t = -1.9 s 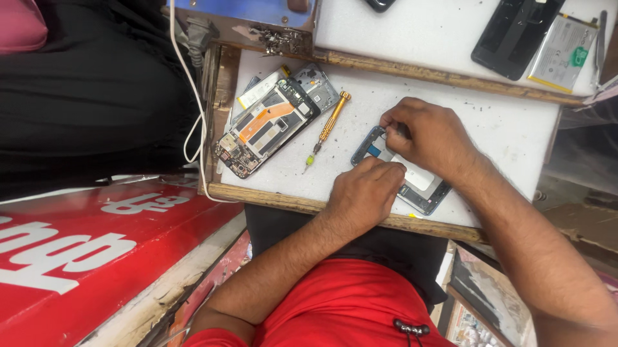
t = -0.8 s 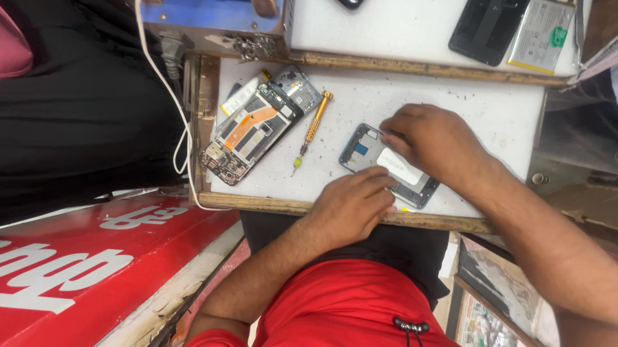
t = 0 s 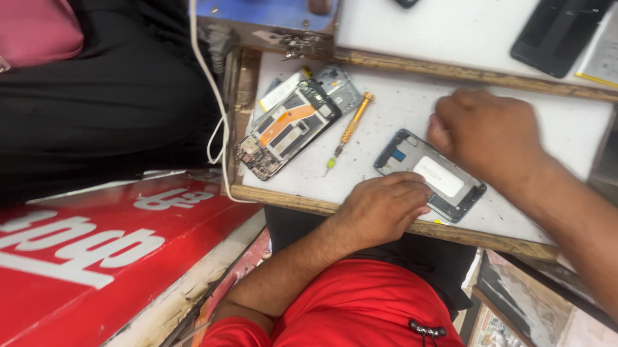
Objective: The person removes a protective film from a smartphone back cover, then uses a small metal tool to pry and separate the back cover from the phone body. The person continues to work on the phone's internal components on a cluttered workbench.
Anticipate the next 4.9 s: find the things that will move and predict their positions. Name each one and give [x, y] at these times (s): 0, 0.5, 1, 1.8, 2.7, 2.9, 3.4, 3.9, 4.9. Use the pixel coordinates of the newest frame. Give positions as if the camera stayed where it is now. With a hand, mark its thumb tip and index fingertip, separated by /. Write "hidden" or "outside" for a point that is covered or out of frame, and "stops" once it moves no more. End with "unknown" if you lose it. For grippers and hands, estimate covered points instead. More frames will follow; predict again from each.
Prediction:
left hand: [426, 210]/[426, 196] [425, 207]/[418, 199] [423, 208]/[418, 198] [424, 209]/[423, 197] [477, 194]/[480, 185] [481, 194]/[480, 188] [477, 185]/[468, 183] [433, 169]/[432, 168] [425, 203]/[437, 196]
right hand: [426, 128]/[438, 122] [411, 134]/[414, 127] [417, 141]/[412, 127] [426, 135]/[433, 126] [447, 234]/[462, 218] [445, 233]/[460, 223] [446, 227]/[462, 225] [456, 228]/[466, 223] [436, 155]/[440, 149]

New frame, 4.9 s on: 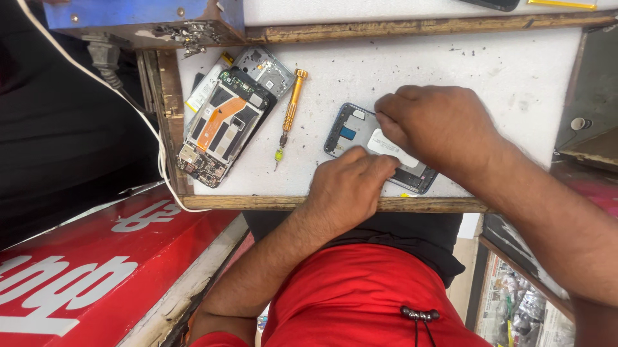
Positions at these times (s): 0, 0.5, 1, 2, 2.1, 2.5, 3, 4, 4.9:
left hand: [383, 173]/[393, 164] [366, 146]/[374, 137] [365, 140]/[374, 130] [365, 142]/[372, 133] [367, 142]/[372, 133] [368, 140]/[373, 133] [366, 139]/[372, 130] [423, 169]/[426, 160] [432, 152]/[422, 154]
right hand: [384, 119]/[390, 112] [392, 117]/[391, 109] [433, 151]/[424, 133] [436, 152]/[418, 133] [435, 154]/[419, 134] [414, 135]/[417, 130] [426, 153]/[419, 130] [416, 207]/[423, 186] [412, 205]/[423, 190]

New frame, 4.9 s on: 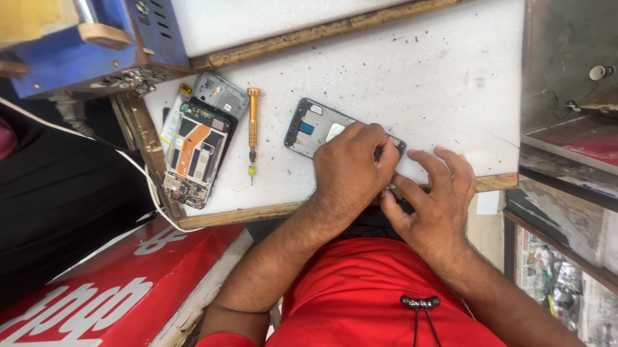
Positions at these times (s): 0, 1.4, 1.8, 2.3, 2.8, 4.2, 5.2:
small thin metal pry blade: hidden [335, 171] [355, 185] [381, 203] [378, 157] hidden hidden
left hand: [388, 140]/[379, 144] [337, 183]/[335, 162] [334, 175]/[335, 164] [372, 209]/[371, 195] [372, 157]/[371, 142] [381, 154]/[376, 146] [369, 151]/[363, 155]
right hand: [386, 196]/[393, 179] [383, 137]/[391, 137] [403, 133]/[410, 133] [397, 196]/[391, 200] [394, 182]/[417, 139] [384, 168]/[387, 130] [379, 177]/[382, 144]

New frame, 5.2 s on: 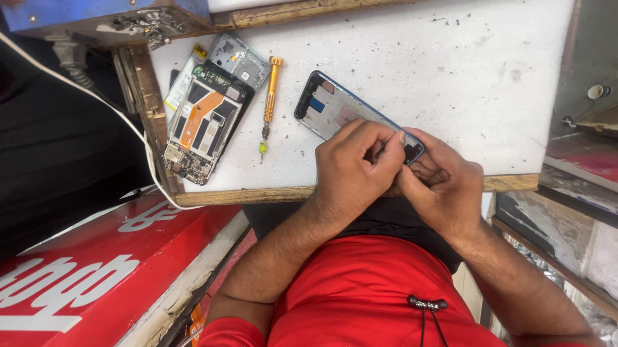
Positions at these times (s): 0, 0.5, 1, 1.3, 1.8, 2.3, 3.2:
blue-gray phone frame with white label: [357, 121] [355, 127] [343, 112] [343, 110] [343, 109] [344, 106] [350, 104]
left hand: [397, 135]/[389, 139] [352, 117]/[357, 118] [357, 117]/[357, 107] [355, 113]/[356, 103] [360, 111]/[361, 106] [359, 110]/[360, 107] [371, 118]/[372, 118]
right hand: [400, 164]/[407, 130] [392, 156]/[390, 127] [377, 143]/[373, 111] [380, 145]/[379, 112] [381, 146]/[382, 113] stops

